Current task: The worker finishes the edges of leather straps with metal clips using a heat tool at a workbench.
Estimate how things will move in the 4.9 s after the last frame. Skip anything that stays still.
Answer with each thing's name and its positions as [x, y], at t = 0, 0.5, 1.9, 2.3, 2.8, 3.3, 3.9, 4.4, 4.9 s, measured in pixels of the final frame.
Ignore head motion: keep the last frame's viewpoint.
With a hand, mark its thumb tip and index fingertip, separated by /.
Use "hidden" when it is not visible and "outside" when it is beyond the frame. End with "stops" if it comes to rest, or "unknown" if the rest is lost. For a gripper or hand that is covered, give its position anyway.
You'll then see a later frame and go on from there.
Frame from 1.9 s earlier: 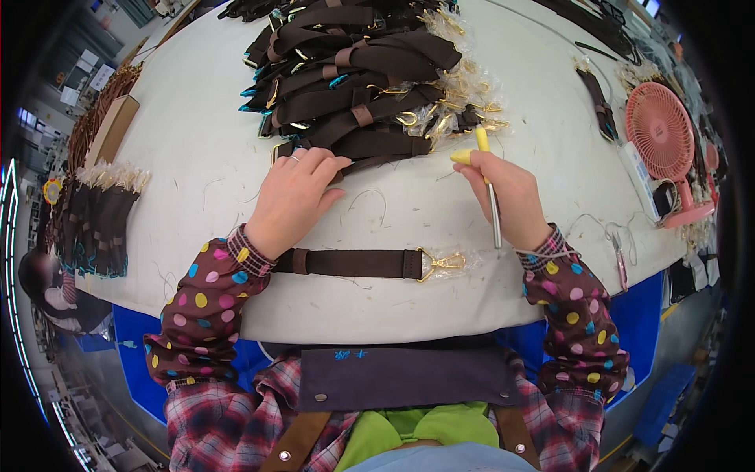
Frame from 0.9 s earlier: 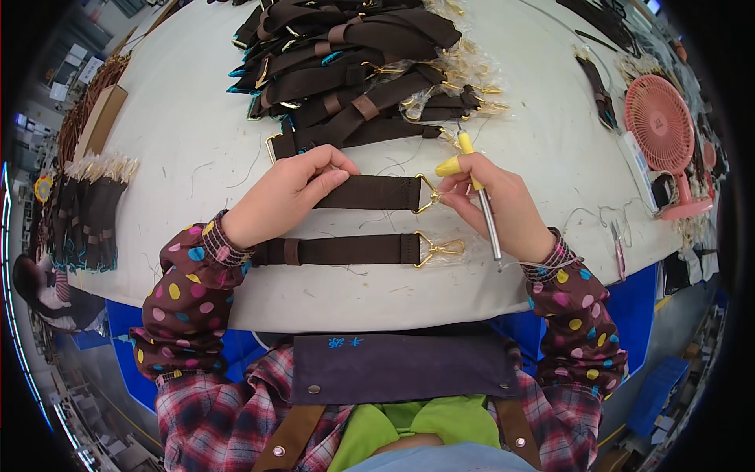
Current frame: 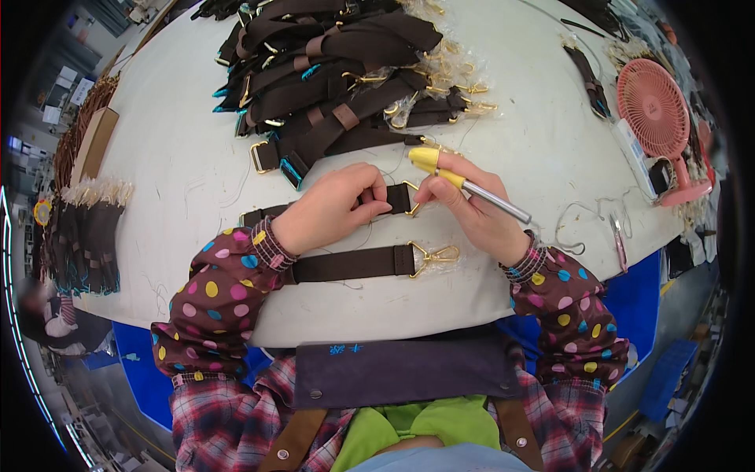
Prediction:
yellow and silver heat tool: [474, 189] [474, 174] [462, 169] [464, 176] [467, 171] [461, 173] [479, 171] [470, 185] [465, 185]
right hand: [430, 184]/[422, 171] [428, 175]/[430, 184] [415, 189]/[423, 195] [416, 201]/[419, 198] [420, 193]/[426, 199] [417, 200]/[421, 199] [427, 194]/[438, 186] [418, 205]/[432, 193] [415, 206]/[430, 194]

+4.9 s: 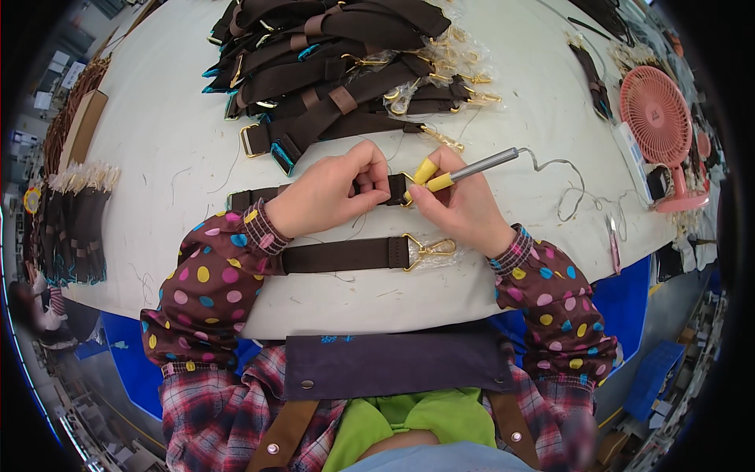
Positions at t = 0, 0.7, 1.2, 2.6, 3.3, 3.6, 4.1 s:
left hand: [378, 197]/[375, 182] [380, 195]/[379, 177] [381, 193]/[380, 177] [379, 190]/[378, 175] [379, 159]/[370, 154] [379, 158]/[371, 152] unknown
right hand: [410, 191]/[426, 179] [409, 192]/[424, 182] [409, 192]/[423, 180] [404, 195]/[420, 182] [411, 177]/[424, 168] stops

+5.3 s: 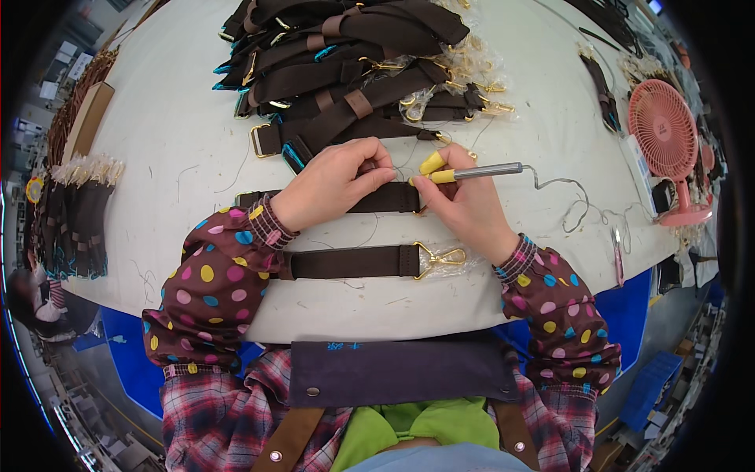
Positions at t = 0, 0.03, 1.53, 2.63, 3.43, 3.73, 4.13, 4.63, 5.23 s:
yellow and silver heat tool: [468, 173] [468, 173] [456, 202] [474, 183] [468, 185] [467, 185] [479, 173] [469, 169] [469, 170]
left hand: [390, 175]/[379, 170] [390, 175]/[379, 170] [354, 202]/[364, 172] [387, 208]/[375, 202] unknown
right hand: [416, 180]/[430, 171] [416, 180]/[429, 171] [430, 191]/[433, 167] [416, 196]/[435, 187] [414, 201]/[432, 191] [413, 200]/[431, 190] [421, 180]/[436, 174] [417, 175]/[433, 169] [416, 176]/[432, 169]

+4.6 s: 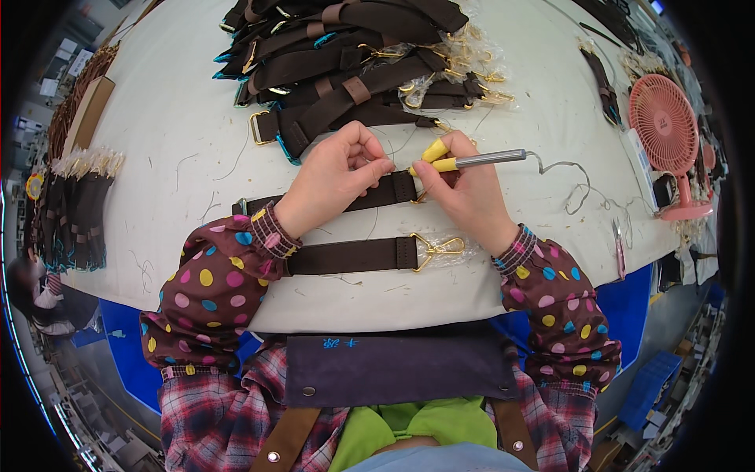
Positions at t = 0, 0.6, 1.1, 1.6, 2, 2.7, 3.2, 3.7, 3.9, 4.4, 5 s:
yellow and silver heat tool: [471, 160] [470, 161] [469, 160] [480, 159] [480, 166] [471, 168] [475, 168] [467, 163] [466, 163] [464, 163] [464, 200]
left hand: [392, 163]/[375, 159] [393, 165]/[378, 159] [392, 165]/[379, 159] [360, 148]/[354, 141] [390, 197]/[401, 180] [394, 190]/[395, 181] [396, 172]/[391, 167] [391, 159]/[384, 160] [392, 161]/[384, 162] [393, 160]/[385, 161] [329, 200]/[316, 182]
right hand: [417, 166]/[433, 160] [416, 167]/[433, 159] [415, 165]/[433, 158] [423, 166]/[438, 162] [424, 180]/[438, 175] [418, 181]/[434, 174] [420, 178]/[435, 170] [411, 170]/[427, 161] [412, 169]/[428, 162] [411, 170]/[427, 162] [444, 193]/[443, 176]

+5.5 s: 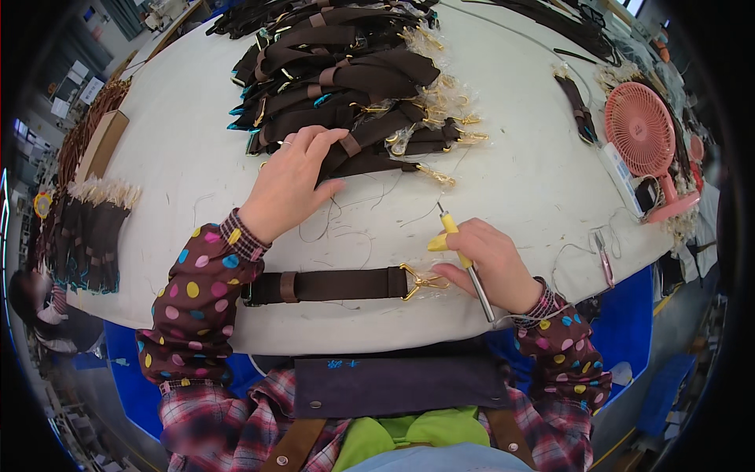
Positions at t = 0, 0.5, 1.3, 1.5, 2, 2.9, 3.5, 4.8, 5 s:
yellow and silver heat tool: [468, 265] [483, 219] [449, 231] [449, 233] [423, 241] [422, 232] [451, 216] [449, 204] [449, 206]
brown strap with gold clip: [349, 144] [333, 224] [349, 229] [348, 232] [348, 224] stops
left hand: [335, 176]/[344, 144] [284, 228]/[304, 200] [338, 235]/[351, 206] [381, 243]/[392, 214] [379, 235]/[379, 211] [383, 229]/[374, 217] stops
right hand: [441, 263]/[443, 242] [459, 211]/[463, 192] [435, 224]/[429, 211] [437, 225]/[431, 210] [408, 233]/[404, 219] [402, 224]/[405, 216] [412, 219]/[409, 205] [403, 218]/[417, 209] [403, 219]/[417, 210]

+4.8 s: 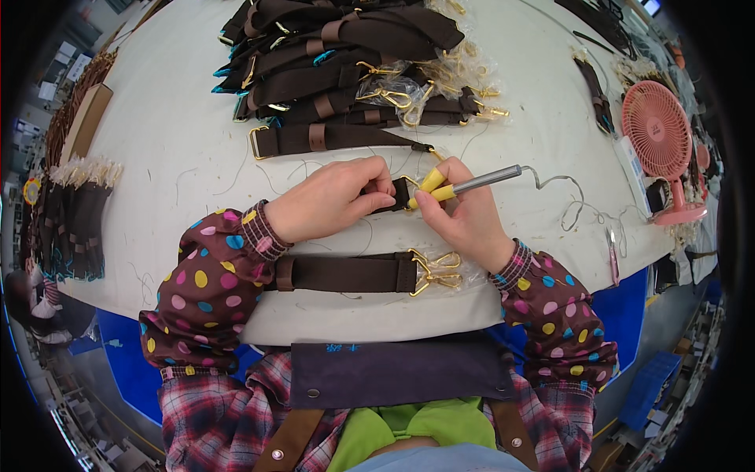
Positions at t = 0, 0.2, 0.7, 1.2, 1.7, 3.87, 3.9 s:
left hand: [388, 202]/[377, 192] [391, 205]/[379, 193] [388, 204]/[374, 194] [388, 203]/[374, 195] [391, 202]/[379, 191] [376, 170]/[365, 169] [376, 170]/[365, 169]

